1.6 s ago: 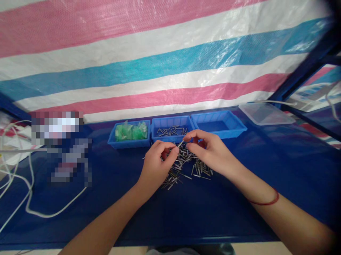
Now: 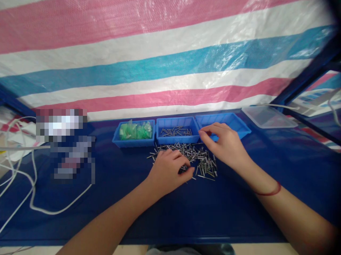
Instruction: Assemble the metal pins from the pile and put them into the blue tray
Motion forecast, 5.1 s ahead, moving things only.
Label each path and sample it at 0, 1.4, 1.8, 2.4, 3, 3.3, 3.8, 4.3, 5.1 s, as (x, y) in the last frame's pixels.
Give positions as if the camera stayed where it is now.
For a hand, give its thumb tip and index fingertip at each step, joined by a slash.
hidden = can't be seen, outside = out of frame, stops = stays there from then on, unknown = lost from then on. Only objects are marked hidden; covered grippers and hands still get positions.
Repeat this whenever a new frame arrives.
left hand: (193, 169)/(189, 168) (184, 149)/(187, 145) (184, 151)/(185, 149) (184, 152)/(184, 151) (190, 157)/(190, 153) (186, 160)/(191, 156) (203, 173)/(203, 170) (195, 172)/(193, 171) (186, 153)/(187, 153)
right hand: (201, 133)/(198, 135) (184, 155)/(182, 154) (188, 148)/(186, 148) (190, 149)/(184, 147) (193, 131)/(191, 129) (204, 131)/(202, 133) (208, 155)/(209, 160) (202, 156)/(203, 159) (189, 150)/(188, 151)

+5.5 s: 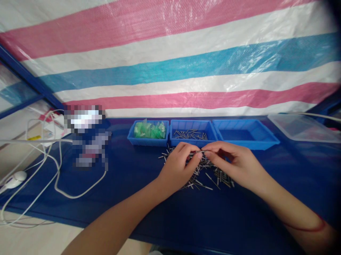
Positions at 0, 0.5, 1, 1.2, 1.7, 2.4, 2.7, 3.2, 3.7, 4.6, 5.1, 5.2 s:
thin metal pin: (201, 152) (200, 127) hidden hidden hidden hidden hidden hidden hidden hidden hidden hidden
thin metal pin: hidden hidden hidden hidden hidden hidden hidden hidden (206, 151) (197, 150) (199, 154) (200, 154)
left hand: (201, 156)/(201, 156) (192, 154)/(191, 153) (197, 163)/(196, 163) (200, 167)/(199, 166) (204, 170)/(203, 169) (208, 173)/(212, 172) (222, 181)/(224, 181) (222, 174)/(218, 179) (205, 153)/(207, 153) (203, 156)/(199, 147) (205, 157)/(205, 160) (207, 161)/(206, 160)
right hand: (206, 154)/(201, 153) (206, 132)/(202, 133) (218, 140)/(216, 142) (218, 141)/(216, 144) (215, 146)/(214, 151) (218, 142)/(218, 149) (217, 143)/(216, 150) (216, 144)/(215, 150) (207, 155)/(204, 156) (202, 154)/(200, 153) (202, 156)/(200, 156) (203, 157)/(199, 156)

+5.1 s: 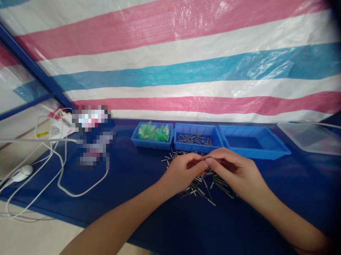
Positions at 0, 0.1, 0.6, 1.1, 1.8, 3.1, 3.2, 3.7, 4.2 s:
thin metal pin: hidden hidden hidden hidden hidden (205, 156) (205, 156) (206, 156) (205, 135)
left hand: (211, 163)/(210, 166) (212, 167)/(212, 167) (204, 158)/(201, 165) (199, 168)/(198, 169) (217, 182)/(213, 178) (204, 159)/(204, 155) (203, 159)/(204, 156) (202, 156)/(204, 158) (198, 159)/(200, 156)
right hand: (207, 162)/(205, 162) (209, 163)/(204, 161) (208, 161)/(205, 164) (210, 139)/(208, 137) (211, 161)/(209, 164) (203, 162)/(200, 159) (203, 163)/(200, 159) (205, 161)/(204, 157) (210, 139)/(210, 137)

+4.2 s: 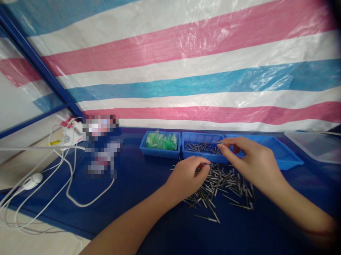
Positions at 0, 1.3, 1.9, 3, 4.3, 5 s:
thin metal pin: hidden (219, 176) (221, 169) hidden hidden hidden
left hand: (209, 168)/(211, 165) (226, 185)/(220, 185) (223, 175)/(222, 176) (215, 174)/(218, 172) (215, 168)/(215, 169) (211, 165)/(214, 164)
right hand: (220, 147)/(220, 146) (225, 184)/(222, 188) (223, 169)/(222, 169) (234, 151)/(231, 144) (217, 171)/(211, 172) (222, 166)/(221, 165)

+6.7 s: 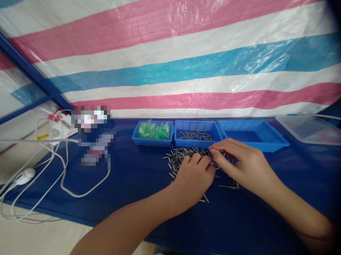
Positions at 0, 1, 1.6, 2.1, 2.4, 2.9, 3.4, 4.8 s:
left hand: (212, 174)/(211, 172) (211, 159)/(209, 160) (198, 160)/(199, 164) (205, 170)/(199, 169) (202, 166)/(199, 167) (195, 161)/(195, 162) (203, 153)/(201, 155) (203, 155)/(204, 151)
right hand: (214, 153)/(210, 155) (212, 156)/(206, 153) (217, 135)/(217, 133) (215, 148)/(211, 146) (211, 152)/(208, 154) (204, 161)/(201, 163) (206, 157)/(200, 156) (214, 136)/(215, 133)

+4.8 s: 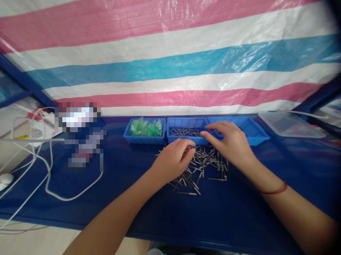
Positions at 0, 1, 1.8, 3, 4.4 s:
left hand: (195, 151)/(196, 147) (200, 161)/(196, 160) (199, 150)/(198, 152) (196, 146)/(194, 145) (213, 172)/(208, 169)
right hand: (204, 133)/(205, 130) (209, 142)/(208, 146) (200, 149)/(198, 149) (199, 149)/(196, 150) (208, 142)/(206, 143)

